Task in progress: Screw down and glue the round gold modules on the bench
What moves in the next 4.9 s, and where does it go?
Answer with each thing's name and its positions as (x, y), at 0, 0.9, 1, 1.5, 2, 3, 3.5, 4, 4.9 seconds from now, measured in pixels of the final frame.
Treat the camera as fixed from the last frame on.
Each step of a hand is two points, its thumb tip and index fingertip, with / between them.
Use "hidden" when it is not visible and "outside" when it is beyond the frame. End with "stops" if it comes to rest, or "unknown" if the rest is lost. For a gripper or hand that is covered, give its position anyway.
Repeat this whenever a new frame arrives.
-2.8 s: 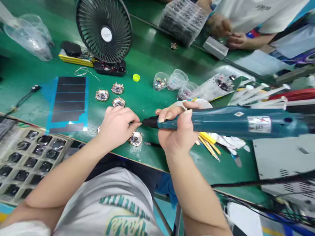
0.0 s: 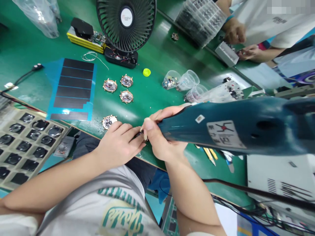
teal electric screwdriver: (229, 126) (248, 131) (250, 132) (253, 135) (256, 144) (247, 150) (241, 149) (236, 149) (298, 225)
left hand: (143, 142)/(138, 139) (145, 133)/(145, 132) (145, 133)/(145, 131) (145, 132)/(143, 132) (147, 136)/(144, 130) (145, 144)/(145, 136) (144, 144)/(144, 136) (144, 146)/(144, 137) (143, 143)/(144, 130)
right hand: (143, 123)/(154, 125) (199, 116)/(203, 114) (198, 118)/(205, 114) (195, 119)/(203, 117) (185, 129)/(199, 123) (169, 131)/(186, 127) unknown

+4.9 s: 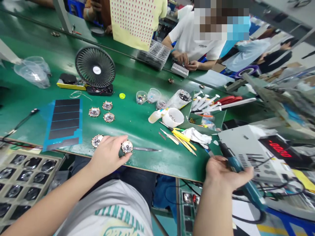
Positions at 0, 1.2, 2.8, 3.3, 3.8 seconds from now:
teal electric screwdriver: (242, 177) (176, 125) (232, 175) stops
left hand: (129, 150)/(127, 139) (131, 151)/(133, 145) unknown
right hand: (238, 156)/(231, 157) (139, 127)/(147, 123) (237, 177)/(219, 166) (201, 230)/(201, 228) (204, 229)/(208, 230)

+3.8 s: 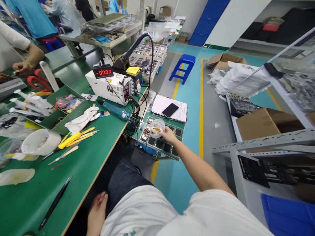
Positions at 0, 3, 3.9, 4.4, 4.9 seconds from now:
round gold module: outside outside outside outside (6, 234)
black tweezers: (55, 203) (55, 203) (55, 203) (62, 157) (64, 148)
small clear plastic bag of parts: (157, 128) (150, 105) hidden hidden hidden
right hand: (159, 134)/(159, 131) (146, 108)/(147, 107) (127, 197)/(122, 203) (61, 160)/(58, 157) outside

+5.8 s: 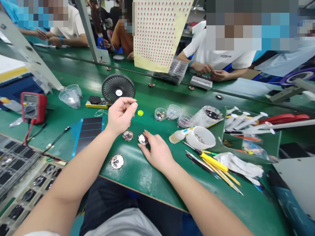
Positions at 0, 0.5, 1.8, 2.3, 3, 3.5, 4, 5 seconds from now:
teal electric screwdriver: (294, 208) (294, 208) (294, 208) (294, 208) (292, 219) outside outside (229, 165)
round gold module: (143, 139) (138, 133) stops
round gold module: (117, 161) (117, 161) (163, 147) (161, 149) (147, 172) (146, 170) (146, 170) (151, 174)
left hand: (136, 103)/(134, 102) (136, 103)/(135, 102) (159, 145)/(165, 129) (161, 147)/(164, 142) (145, 173)/(157, 172) unknown
right hand: (140, 144)/(144, 133) (115, 173)/(113, 151) (160, 158)/(171, 143) (187, 144)/(189, 139) (283, 223)/(310, 225) outside outside/(232, 208) (173, 159)/(175, 161)

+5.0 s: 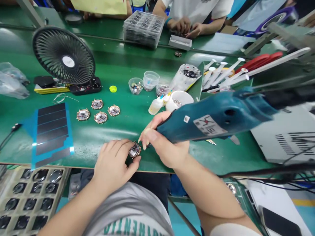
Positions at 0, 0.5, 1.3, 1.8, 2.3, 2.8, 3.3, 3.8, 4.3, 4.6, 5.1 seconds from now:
teal electric screwdriver: hidden hidden hidden hidden hidden hidden (196, 111) (195, 111) (190, 117) hidden hidden
left hand: (136, 154)/(134, 145) (136, 154)/(133, 145) (135, 153)/(132, 147) (136, 154)/(133, 144) (137, 148)/(131, 136) (137, 156)/(135, 147) stops
right hand: (145, 129)/(149, 131) (139, 131)/(145, 125) (136, 144)/(138, 136) (138, 132)/(144, 127) (158, 117)/(168, 115) (143, 124)/(150, 118) (137, 125)/(144, 120) (136, 127)/(144, 121) (133, 131)/(139, 126) (134, 132)/(142, 127) (132, 130)/(139, 124)

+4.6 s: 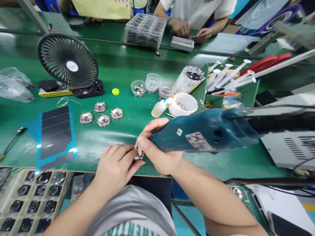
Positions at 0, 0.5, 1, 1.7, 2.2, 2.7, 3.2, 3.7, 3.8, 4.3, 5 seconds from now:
teal electric screwdriver: (199, 133) (193, 127) (179, 123) (221, 118) (241, 123) (197, 118) (197, 115) (222, 119) (237, 119) outside (287, 174)
left hand: (140, 159)/(137, 152) (140, 159)/(137, 152) (139, 159)/(137, 153) (137, 143)/(136, 142) (139, 161)/(137, 144) (139, 157)/(136, 146) (140, 158)/(136, 146) (139, 149)/(138, 141) (137, 137)/(137, 138) (135, 152)/(130, 136) (139, 160)/(127, 141)
right hand: (138, 137)/(146, 132) (136, 135)/(143, 129) (131, 135)/(141, 142) (154, 124)/(165, 116) (158, 127)/(168, 123) (143, 133)/(151, 127) (143, 130)/(151, 126) (154, 127)/(163, 117) (164, 122)/(175, 112) outside (293, 158)/(276, 142)

